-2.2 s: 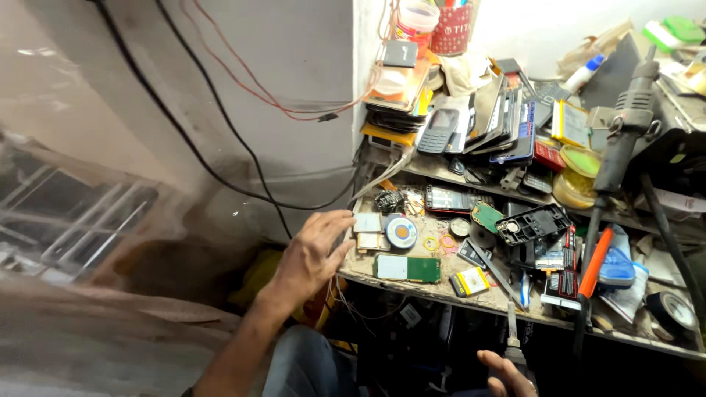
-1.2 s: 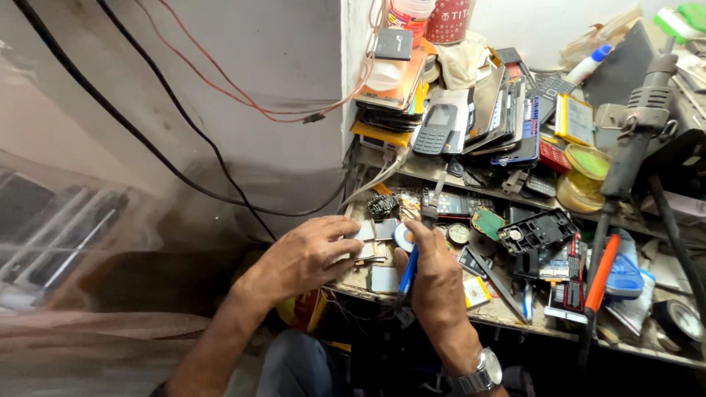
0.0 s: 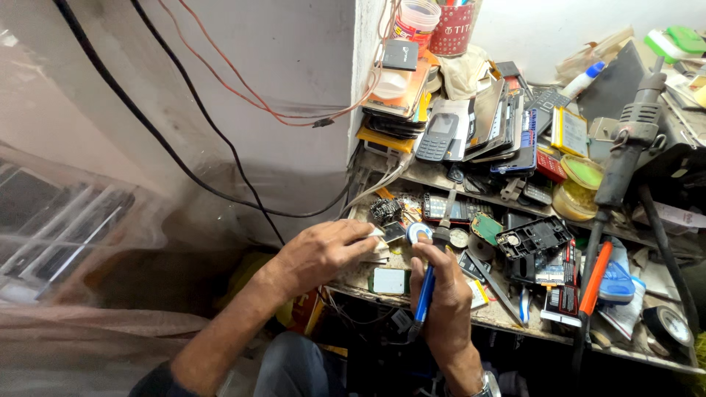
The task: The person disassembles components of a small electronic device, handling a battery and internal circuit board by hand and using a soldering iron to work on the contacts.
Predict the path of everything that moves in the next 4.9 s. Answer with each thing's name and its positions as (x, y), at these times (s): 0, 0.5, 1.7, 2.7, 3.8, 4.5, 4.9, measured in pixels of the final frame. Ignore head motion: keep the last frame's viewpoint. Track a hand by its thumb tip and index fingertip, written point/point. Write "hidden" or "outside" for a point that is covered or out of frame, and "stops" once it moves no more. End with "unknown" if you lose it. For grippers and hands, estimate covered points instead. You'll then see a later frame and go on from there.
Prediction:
blue-handled soldering iron: (437, 254) (456, 254) (460, 262) (458, 269) (434, 287) (403, 260) (411, 266)
small LCD screen with black face and white back: hidden hidden (364, 253) (363, 258) (374, 282) (352, 277) (347, 286)
white LCD panel with orange ribbon: (376, 234) (399, 227) (394, 237) stops
small LCD panel with orange ribbon: (393, 232) (409, 234) (410, 247) stops
left hand: (361, 254)/(374, 238) (381, 243)/(397, 224) (362, 269)/(371, 228) (357, 238)/(348, 199) (376, 301)/(381, 264) (336, 273)/(369, 275) (333, 279)/(362, 280)
right hand: (413, 260)/(423, 245) (428, 257)/(441, 240) (434, 264)/(446, 248) (431, 271)/(443, 256) (393, 300)/(419, 272) (371, 271)/(386, 249) (375, 275)/(393, 258)

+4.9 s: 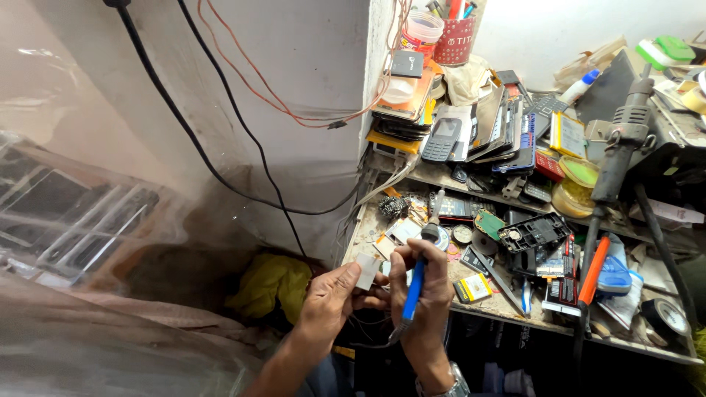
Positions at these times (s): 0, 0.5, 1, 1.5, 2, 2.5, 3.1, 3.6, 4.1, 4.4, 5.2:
blue-handled soldering iron: (425, 251) (399, 275) (392, 282) (412, 307) (459, 331) (464, 340) (481, 343) (523, 346) (510, 318) (504, 319) (482, 325)
small LCD screen with black face and white back: (365, 271) (349, 289) (351, 297) (338, 303) (342, 313) (398, 331) (404, 321) (432, 276) (439, 271) (439, 269) (436, 265)
left hand: (352, 265)/(379, 267) (342, 289)/(359, 286) (349, 306)/(362, 291) (321, 299)/(349, 320) (344, 306)/(358, 302) (394, 351)/(403, 315) (406, 340)/(410, 298) (437, 295)/(442, 260) (439, 288)/(447, 264) (439, 287)/(447, 263) (437, 283)/(445, 260)
right hand: (391, 260)/(408, 245) (367, 288)/(385, 271) (367, 293)/(382, 280) (387, 313)/(405, 303) (447, 342)/(453, 313) (448, 350)/(458, 326) (463, 356)/(473, 334) (493, 342)/(513, 331) (495, 328)/(510, 304) (497, 333)/(513, 305) (480, 331)/(492, 320)

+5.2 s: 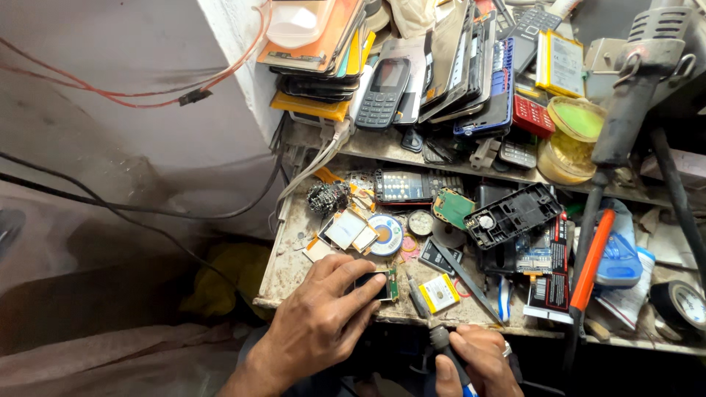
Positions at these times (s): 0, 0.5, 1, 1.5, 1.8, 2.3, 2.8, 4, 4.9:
blue-handled soldering iron: (443, 345) (439, 345) (439, 345) (439, 345) (438, 345) (437, 345) (437, 345) (436, 344) (432, 379)
right hand: (441, 353)/(457, 338) (439, 353)/(456, 343) (437, 354)/(456, 344) (439, 353)/(456, 343) (438, 352)/(453, 341) (438, 354)/(453, 342) (438, 353)/(453, 342) (438, 349)/(449, 341) (433, 390)/(446, 384)

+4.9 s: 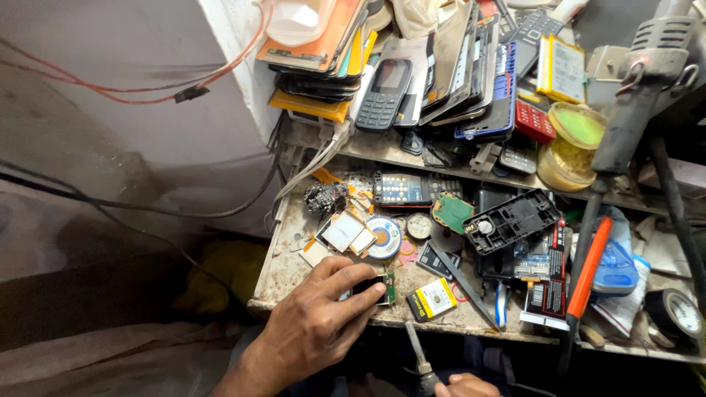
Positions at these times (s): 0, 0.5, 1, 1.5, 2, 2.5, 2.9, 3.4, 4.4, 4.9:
blue-handled soldering iron: (429, 382) (438, 375) (435, 360) (434, 358) (431, 355) (429, 353) stops
right hand: (430, 392)/(444, 388) (429, 385)/(446, 376) (429, 370)/(445, 357) (429, 368)/(446, 355) (425, 363)/(442, 352) (425, 362)/(442, 350) (424, 362)/(441, 351) stops

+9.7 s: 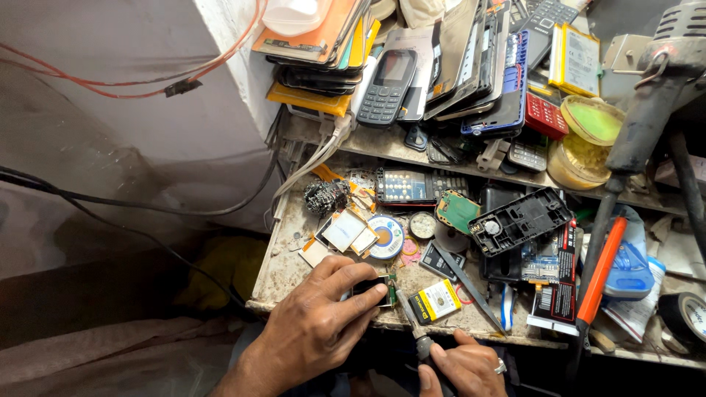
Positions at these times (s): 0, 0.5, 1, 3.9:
blue-handled soldering iron: (425, 348) (423, 349) (425, 349) (505, 355)
left hand: (373, 315)/(384, 286) (375, 315)/(384, 287) (373, 317)/(384, 288) (351, 312)/(363, 258)
right hand: (420, 360)/(435, 349) (419, 359)/(433, 349) (422, 360)/(435, 350) (510, 382)/(533, 364)

